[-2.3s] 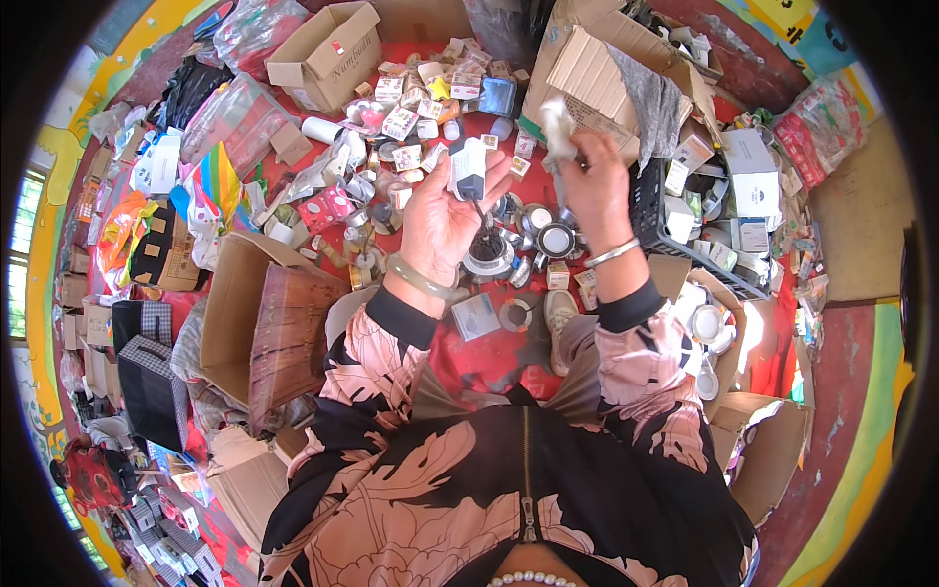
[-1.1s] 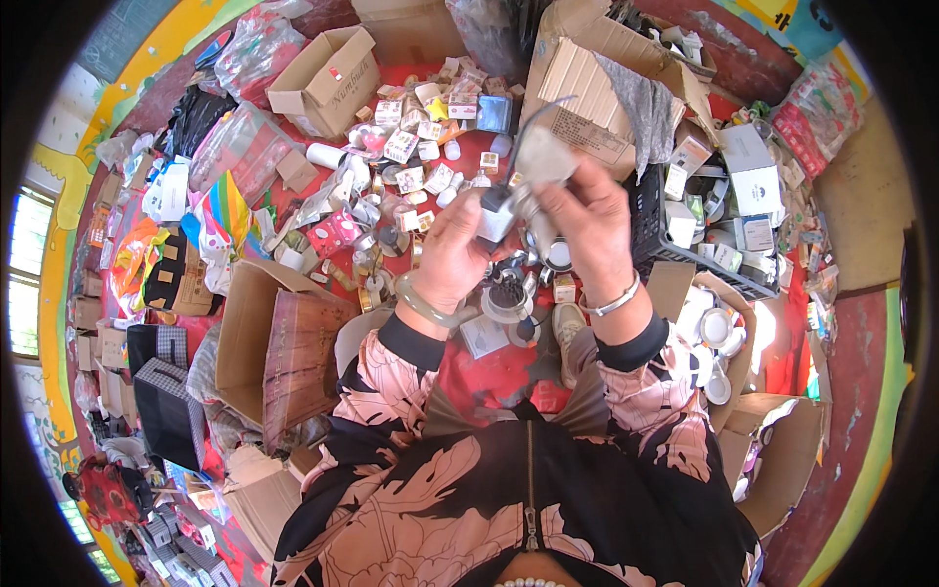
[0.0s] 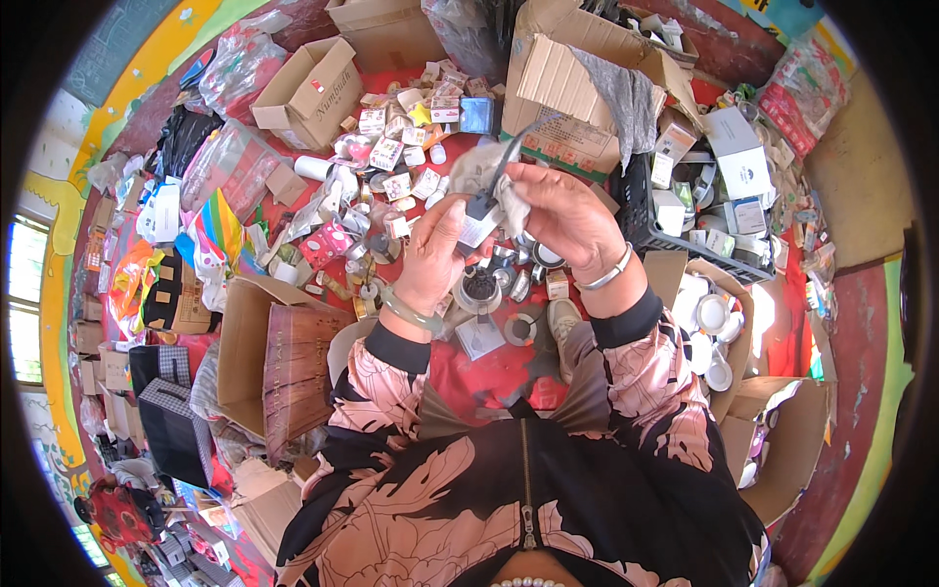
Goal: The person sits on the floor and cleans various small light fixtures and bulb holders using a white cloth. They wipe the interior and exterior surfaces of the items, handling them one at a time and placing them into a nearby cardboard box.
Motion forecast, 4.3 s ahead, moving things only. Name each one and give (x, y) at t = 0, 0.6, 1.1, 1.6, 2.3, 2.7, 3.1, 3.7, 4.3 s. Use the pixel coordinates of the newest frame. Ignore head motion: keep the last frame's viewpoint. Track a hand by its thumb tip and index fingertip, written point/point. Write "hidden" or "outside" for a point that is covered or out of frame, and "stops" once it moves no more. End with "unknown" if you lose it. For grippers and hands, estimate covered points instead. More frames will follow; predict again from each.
white cleaning cloth: (491, 176) (509, 159) (610, 129) (498, 172) (489, 157) (433, 178) (476, 181) (498, 197) (477, 269)
white round downlight with black heat sink and wired driver: (478, 289) (479, 303) (453, 279) (477, 287) (457, 256) (460, 277) (453, 264) (460, 261) (463, 282)
left hand: (451, 208)/(475, 200) (463, 211)/(489, 217) (448, 204)/(465, 196) (491, 221)/(492, 208) (399, 185)/(417, 165) (410, 189)/(419, 170) (398, 180)/(421, 162) (388, 178)/(404, 158) (372, 173)/(396, 164)
right hand: (515, 189)/(499, 175) (538, 170)/(540, 169) (633, 133)/(621, 125) (528, 168)/(524, 168) (514, 174)/(508, 156) (464, 232)/(444, 206) (480, 184)/(486, 163) (506, 204)/(504, 196) (460, 244)/(472, 238)

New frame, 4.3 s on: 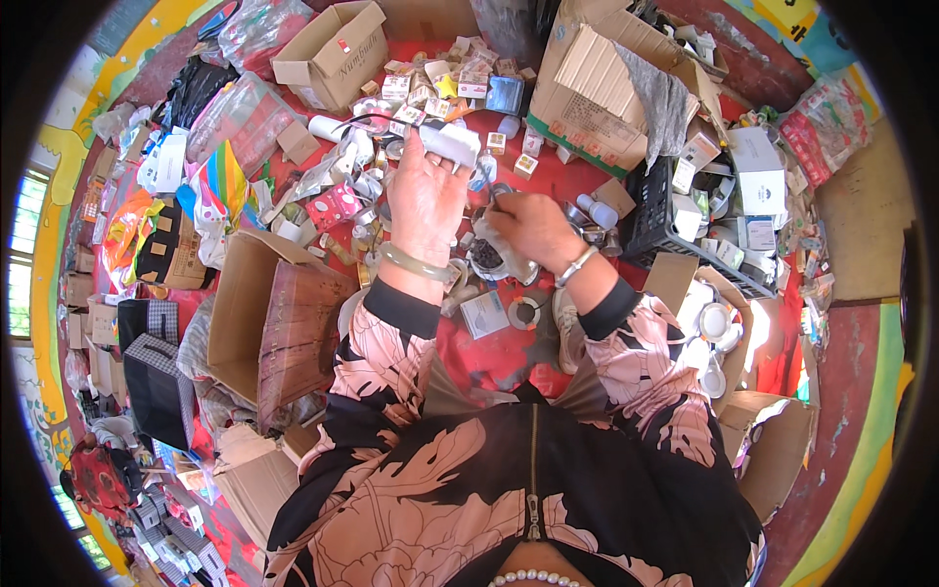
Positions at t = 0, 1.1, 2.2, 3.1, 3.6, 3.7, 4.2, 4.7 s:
white cleaning cloth: (502, 244) (614, 175) (513, 162) (511, 152) (460, 175) (459, 195) (478, 168) (595, 146)
white round downlight with black heat sink and wired driver: (489, 255) (539, 192) (502, 172) (504, 180) (479, 161) (467, 158) (479, 178) (495, 169)
left hand: (409, 130)/(435, 125) (470, 170)/(530, 155) (486, 179)/(486, 130) (509, 191)/(491, 143) (423, 156)/(478, 144) (417, 149)/(474, 137) (444, 155)/(492, 140) (449, 148)/(512, 147)
right hand: (488, 216)/(499, 212) (639, 146)/(611, 128) (529, 192)/(532, 150) (526, 182)/(526, 155) (490, 239)/(476, 210) (488, 243)/(472, 216) (507, 190)/(498, 162) (615, 134)/(610, 115)

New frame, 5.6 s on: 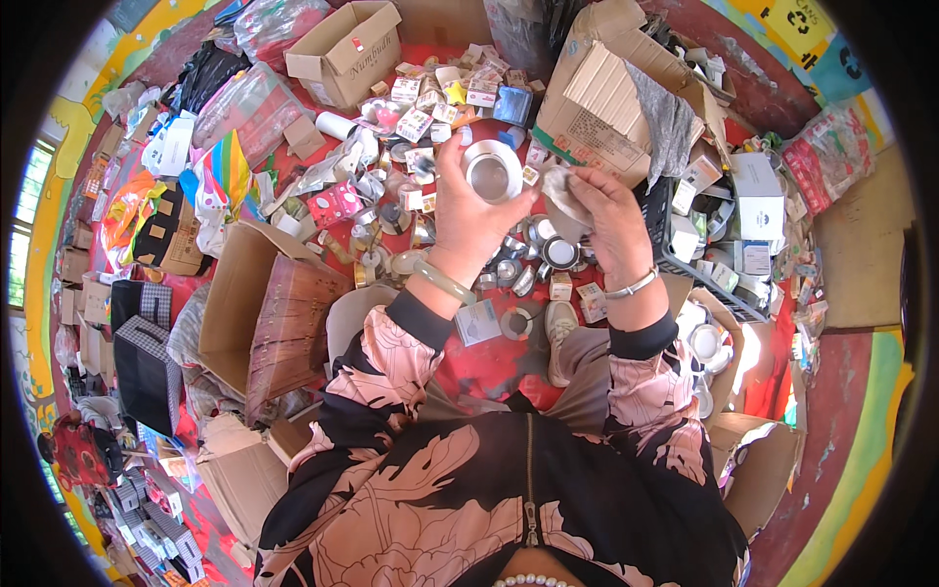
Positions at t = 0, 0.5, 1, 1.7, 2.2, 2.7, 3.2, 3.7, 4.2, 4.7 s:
white cleaning cloth: (563, 198) (550, 233) (543, 218) (552, 187) (488, 213) (601, 173) (534, 196) (607, 200) (702, 448) (594, 528)
white round downlight with black heat sink and wired driver: (491, 173) (516, 186) (524, 159) (502, 191) (506, 195) (504, 210) (487, 201) (491, 202) (478, 190) (445, 195)
left hand: (523, 192)/(463, 137) (536, 217)/(503, 134) (519, 191)/(493, 136) (453, 165)/(497, 150) (469, 173)/(511, 177) (514, 213)/(490, 172) (476, 179)/(481, 164) (484, 193)/(484, 168) (444, 167)/(476, 158) (425, 182)/(454, 175)
right hand: (569, 181)/(558, 178) (544, 189)/(534, 182) (555, 178)/(544, 170) (568, 170)/(569, 156) (500, 232)/(495, 224) (599, 167)/(601, 155) (542, 230)/(531, 223) (618, 189)/(615, 175) (712, 446)/(713, 431) (608, 521)/(605, 521)

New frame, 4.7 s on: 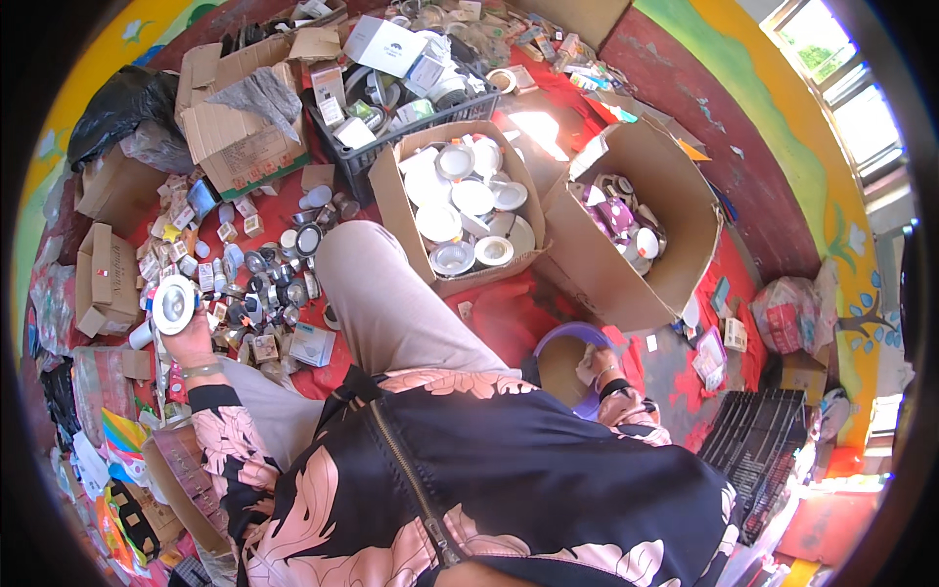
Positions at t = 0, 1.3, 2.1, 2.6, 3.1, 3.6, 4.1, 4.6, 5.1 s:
white round downlight with black heat sink and wired driver: (173, 304) (165, 310) (182, 302) (172, 304) (181, 298) (182, 296) (184, 296) (177, 303) (192, 297)
left hand: (158, 311)/(165, 289) (151, 313)/(163, 288) (161, 308)/(174, 285) (158, 305)/(166, 284) (164, 299)/(177, 276) (165, 298)/(180, 275) (169, 297)/(184, 276) (161, 305)/(177, 279) (167, 307)/(185, 278)
right hand: (591, 347)/(590, 350) (563, 328)/(566, 331) (613, 312)/(611, 313) (633, 324)/(631, 323) (641, 328)/(637, 327) (630, 322)/(627, 321) (637, 328)/(632, 327) (624, 314)/(621, 319) (633, 319)/(626, 323)

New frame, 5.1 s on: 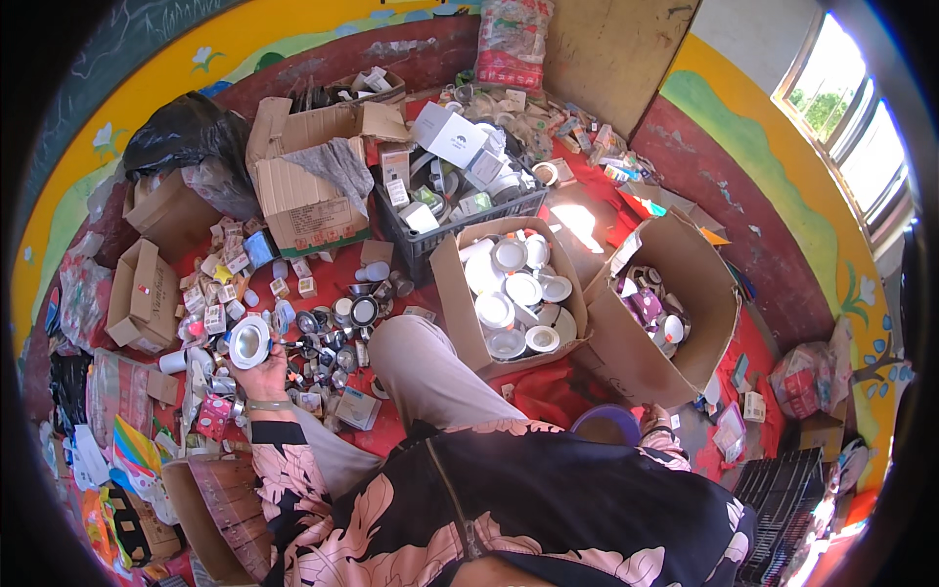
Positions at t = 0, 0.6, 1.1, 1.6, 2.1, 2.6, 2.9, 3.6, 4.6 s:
white cleaning cloth: hidden hidden hidden hidden hidden (381, 338) (360, 353) (485, 248) (540, 238)
white round downlight with black heat sink and wired driver: (249, 342) (239, 344) (238, 344) (239, 344) (248, 340) (270, 353) (299, 361) (449, 194) (528, 201)
left hand: (221, 345)/(245, 322) (219, 343)/(242, 320) (225, 340)/(245, 321) (225, 340)/(242, 323) (228, 341)/(247, 317) (231, 343)/(259, 314) (250, 338)/(290, 312) (225, 356)/(246, 339) (235, 354)/(254, 344)
right hand: (645, 399)/(638, 403) (645, 404)/(643, 405) (647, 400)/(645, 401) (654, 390)/(650, 392) (597, 400)/(602, 400) (350, 315)/(347, 327) (317, 340)/(326, 354) (483, 204)/(472, 221) (545, 209)/(541, 220)

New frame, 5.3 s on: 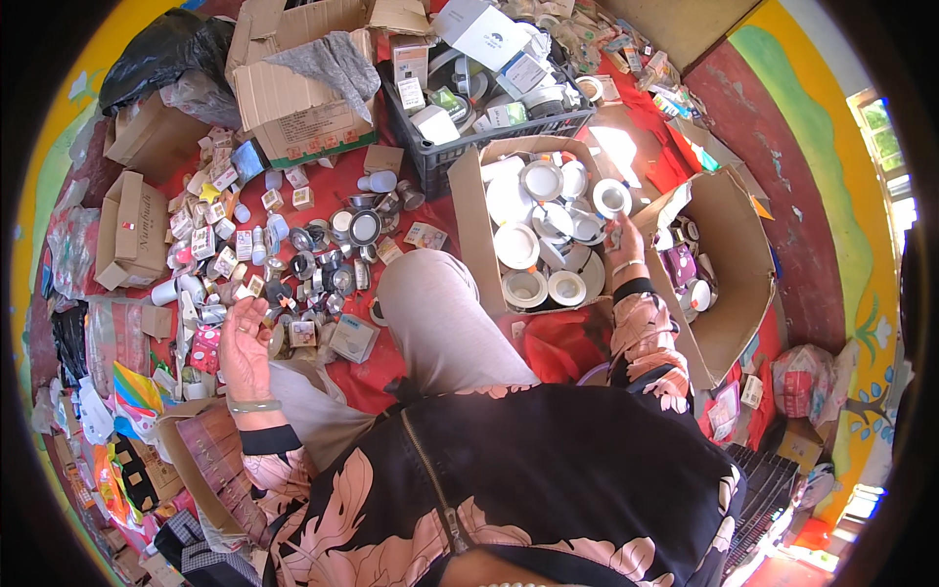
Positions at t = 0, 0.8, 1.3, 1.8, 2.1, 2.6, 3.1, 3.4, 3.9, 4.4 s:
white round downlight with black heat sink and wired driver: (612, 198) (587, 196) (588, 202) hidden hidden hidden hidden hidden hidden hidden
round downlight with metallic rim and frosted white face: (342, 222) (342, 222) (342, 222) (342, 222) (342, 222) (342, 222) (320, 217) (305, 214) (275, 207) (192, 300)
left hand: (227, 315)/(245, 300) (234, 310)/(251, 299) (227, 325)/(243, 312) (183, 369)/(196, 373) (180, 340)/(185, 333) (296, 313)/(299, 318) (346, 226)/(343, 215) (348, 223)/(351, 213) (279, 222)/(264, 206) (169, 302)/(177, 263)
right hand: (621, 210)/(613, 215) (598, 213)/(599, 197) (595, 228)/(599, 208) (399, 201)/(412, 196) (308, 271)/(321, 264) (326, 256)/(337, 255) (339, 274)/(336, 262) (339, 263)/(334, 251) (315, 260)/(311, 256) (283, 222)/(272, 213)

